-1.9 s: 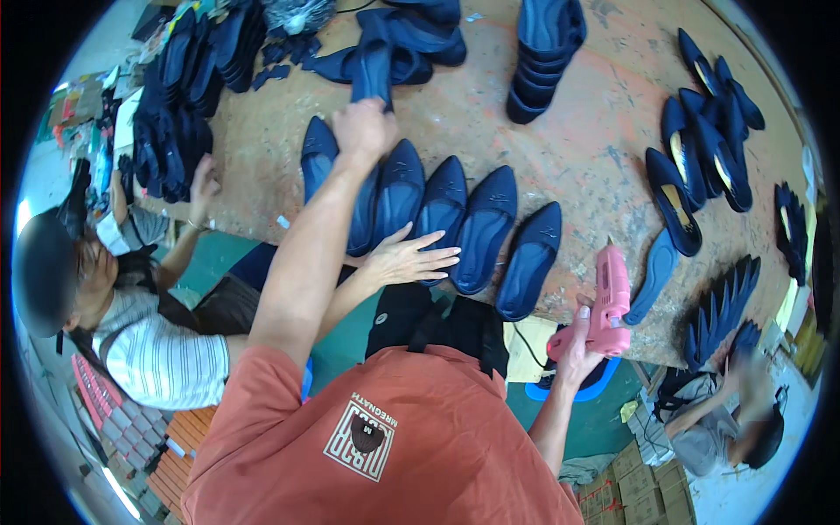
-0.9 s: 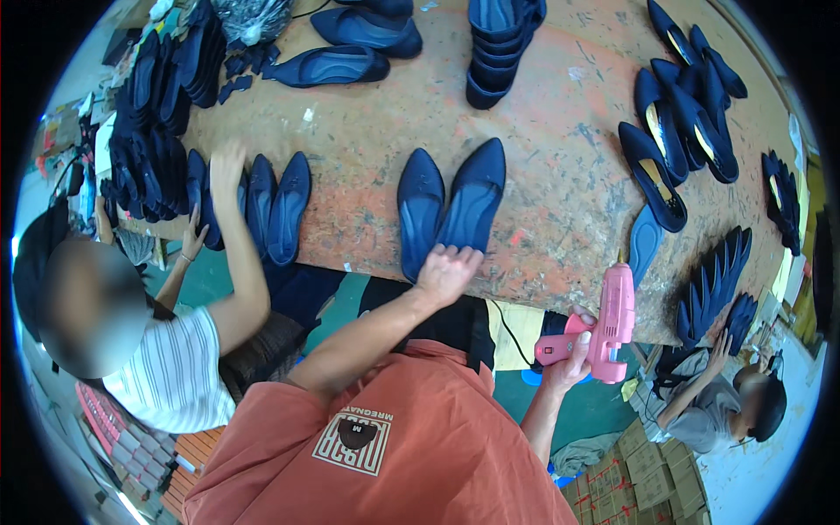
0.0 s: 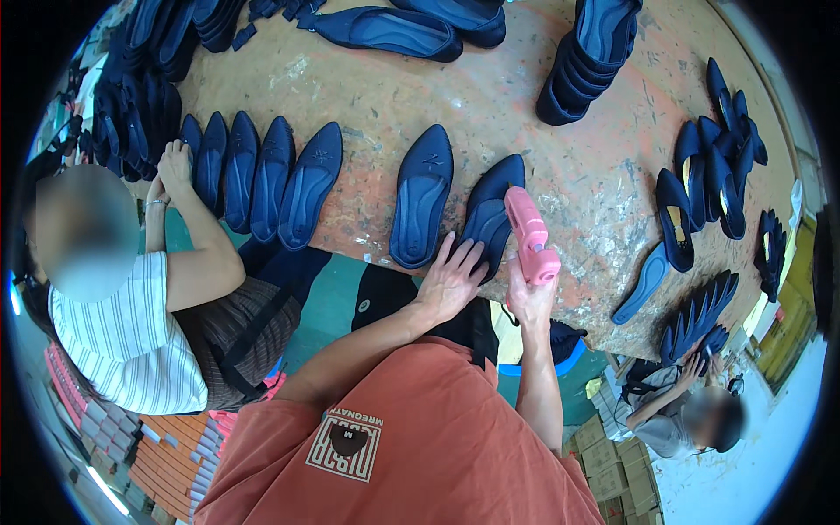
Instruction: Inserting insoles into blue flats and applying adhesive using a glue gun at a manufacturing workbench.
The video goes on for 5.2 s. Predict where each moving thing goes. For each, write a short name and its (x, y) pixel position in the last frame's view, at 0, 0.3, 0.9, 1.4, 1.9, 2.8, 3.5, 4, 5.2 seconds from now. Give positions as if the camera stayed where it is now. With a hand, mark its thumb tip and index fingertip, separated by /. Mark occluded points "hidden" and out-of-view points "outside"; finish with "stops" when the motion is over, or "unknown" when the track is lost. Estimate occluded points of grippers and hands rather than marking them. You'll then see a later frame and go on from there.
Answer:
pink glue gun: (530, 236) (533, 241) (539, 242) (578, 272) (581, 277) (535, 242) (534, 247) (590, 284) (556, 246)
blue pointed flat shoe: (491, 214) (492, 215) (492, 213) (432, 191) stops
blue pointed flat shoe: (387, 33) (387, 33) (387, 33) (387, 33) (512, 204) (498, 218) (499, 217) (465, 188) (465, 188)
blue pointed flat shoe: (457, 16) (457, 16) (457, 16) (457, 16) (457, 16) (457, 16) (457, 16) (457, 16) (513, 223)
left hand: (474, 287)/(483, 265) (476, 288)/(484, 265) (477, 285)/(482, 264) (461, 131)/(435, 124) (476, 242)/(468, 233) (481, 290)/(487, 273) (483, 289)/(484, 277) (505, 81)/(481, 45) (485, 287)/(485, 282)
right hand: (512, 254)/(518, 255) (514, 260)/(520, 262) (519, 264)/(527, 266) (553, 285)/(564, 271) (553, 290)/(564, 274) (516, 257)/(523, 265) (516, 266)/(524, 271) (565, 294)/(566, 286) (537, 262)/(541, 266)

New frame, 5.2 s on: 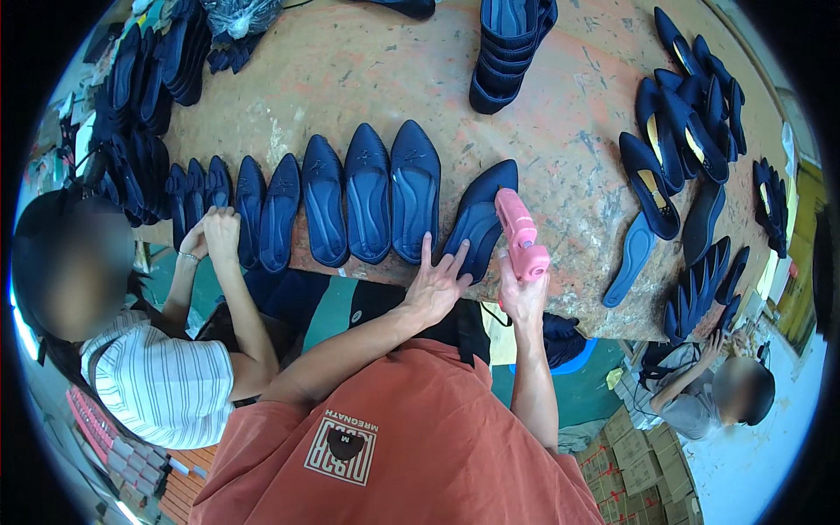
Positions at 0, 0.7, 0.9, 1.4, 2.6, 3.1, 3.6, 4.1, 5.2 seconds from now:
pink glue gun: (520, 235) (516, 244) (526, 246) (578, 283) (549, 250) (544, 256) (559, 263) (590, 286) (589, 252)
blue pointed flat shoe: (478, 219) (481, 221) (479, 218) (312, 206) stops
blue pointed flat shoe: (404, 5) (404, 5) (404, 5) outside (511, 232) (510, 234) (511, 230) (486, 215) (396, 186)
blue pointed flat shoe: (509, 16) (509, 16) (509, 16) (509, 16) (509, 16) (509, 16) (509, 16) (509, 16) outside
left hand: (458, 287)/(460, 282) (461, 288)/(462, 283) (458, 285)/(458, 279) outside (485, 296)/(485, 285) (486, 297)/(485, 287) (483, 295)/(482, 286) (454, 283)/(452, 274) outside/(462, 2)
right hand: (502, 254)/(509, 257) (499, 263)/(506, 269) (509, 264)/(517, 266) (554, 301)/(553, 288) (530, 266)/(538, 266) (525, 271)/(529, 273) (538, 276)/(540, 275) (566, 294)/(576, 281) (564, 275)/(569, 257)

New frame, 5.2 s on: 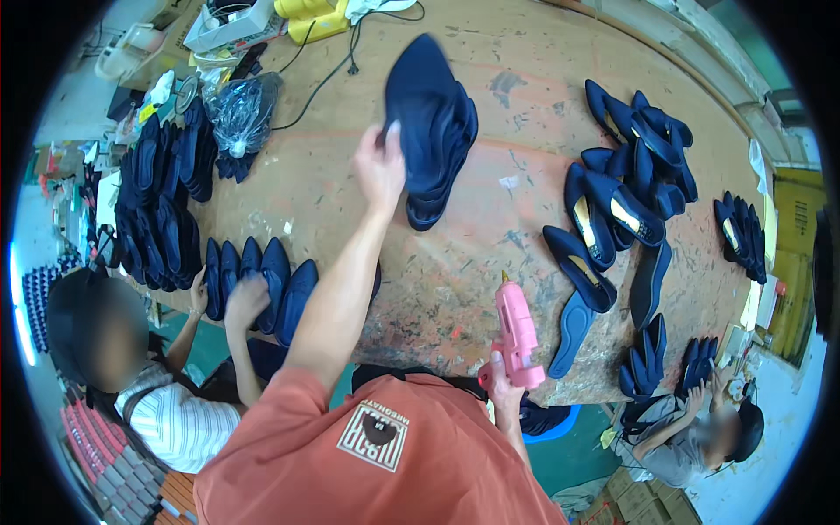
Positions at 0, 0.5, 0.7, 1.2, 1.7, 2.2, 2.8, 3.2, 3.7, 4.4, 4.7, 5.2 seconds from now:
pink glue gun: (516, 333) (460, 328) (447, 324) (451, 325) (449, 330) (486, 342) (518, 367) (492, 349) (469, 337) (468, 341) (473, 344) (534, 376)
blue pointed flat shoe: (420, 112) (414, 316) (412, 316) (412, 316) (407, 319) (377, 310) (383, 320) stops
blue pointed flat shoe: (453, 131) (453, 131) (453, 131) (453, 131) (453, 131) (453, 131) (433, 176) (444, 322) (444, 317) (444, 318) (445, 320) (418, 323)
left hand: (399, 126)/(394, 135) (410, 325)/(393, 316) (413, 329)/(395, 319) (415, 330)/(398, 321) (412, 324)/(397, 316) (373, 300)/(358, 298) (424, 202)/(417, 201) (431, 346)/(425, 329) (444, 374)/(445, 341) (444, 373)/(445, 341) (435, 378)/(445, 339) (436, 249)/(419, 229)
right hand: (492, 355)/(499, 340) (446, 349)/(457, 344) (435, 343)/(445, 340) (437, 343)/(446, 344) (437, 348)/(445, 353) (466, 360)/(475, 346) (495, 385)/(506, 365) (472, 364)/(480, 359) (453, 351)/(459, 352) (451, 357)/(458, 359) (457, 359)/(466, 358) (511, 384)/(517, 371)

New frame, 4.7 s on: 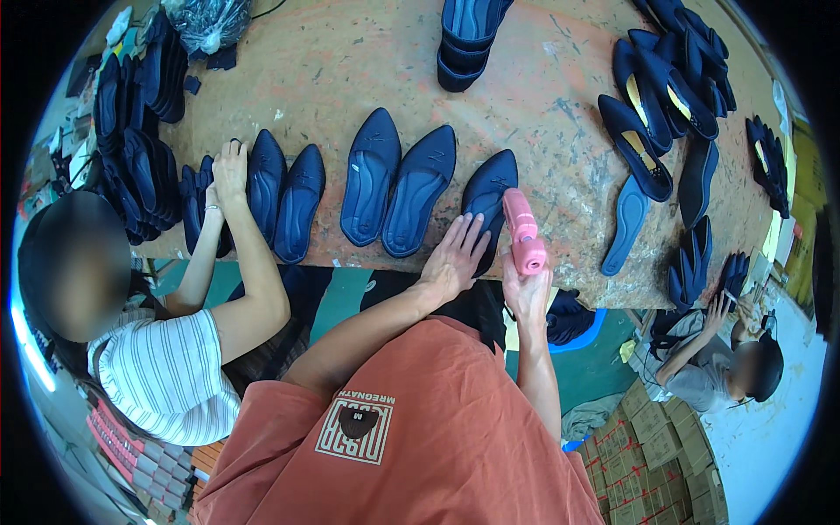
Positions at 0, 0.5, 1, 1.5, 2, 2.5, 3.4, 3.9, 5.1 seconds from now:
pink glue gun: (524, 232) (602, 270) (613, 278) (554, 255) (550, 247) (539, 250) (598, 257) (598, 253) (556, 223)
blue pointed flat shoe: (486, 206) (419, 180) stops
blue pointed flat shoe: (470, 16) (470, 16) (523, 62) (512, 219) (510, 222) (511, 220) (491, 202) (472, 188) (472, 188)
blue pointed flat shoe: hidden hidden (477, 19) (477, 19) (477, 19) (477, 19) (477, 19) (475, 11) (520, 204)
left hand: (475, 279)/(486, 230) (482, 110)/(457, 88) (493, 93)/(493, 80) (499, 272)/(505, 241) (494, 295)/(512, 258) (493, 295)/(510, 258) (474, 261)/(474, 254) (456, 33)/(437, 21) (518, 280)/(526, 238)
right hand: (506, 252)/(515, 251) (578, 278)/(581, 264) (587, 289)/(589, 271) (538, 268)/(542, 266) (535, 259)/(535, 263) (524, 265)/(527, 268) (575, 267)/(581, 258) (573, 264)/(580, 251) (541, 238)/(545, 242)

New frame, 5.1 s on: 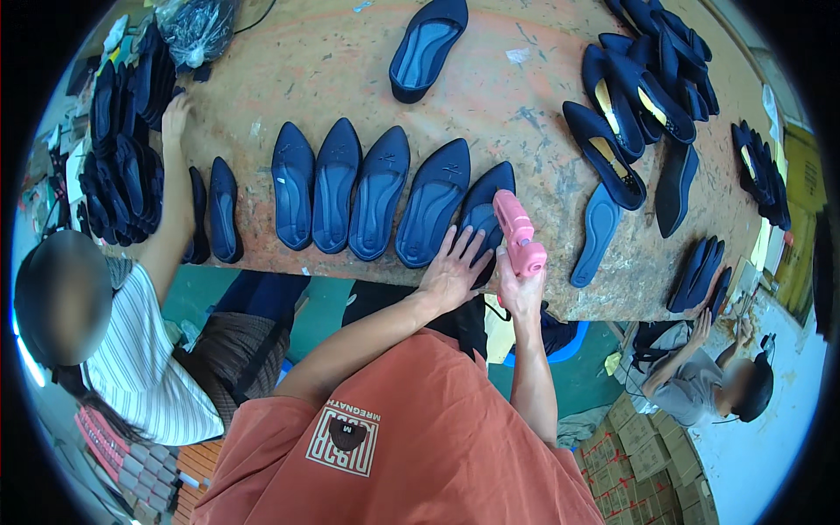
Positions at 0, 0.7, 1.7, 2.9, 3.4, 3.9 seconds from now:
pink glue gun: (518, 234) (510, 241) (569, 271) (541, 260) stops
blue pointed flat shoe: (483, 215) (485, 214) (465, 219) stops
blue pointed flat shoe: (427, 49) (427, 49) (423, 25) (529, 245) stops
left hand: (482, 291)/(491, 249) (479, 291)/(490, 251) (403, 96)/(413, 79) (486, 296)/(477, 292) stops
right hand: (502, 249)/(508, 254) (496, 259)/(503, 259) (543, 282)/(549, 273) (525, 270)/(527, 274) (520, 276)/(522, 281) (524, 278)/(526, 282)

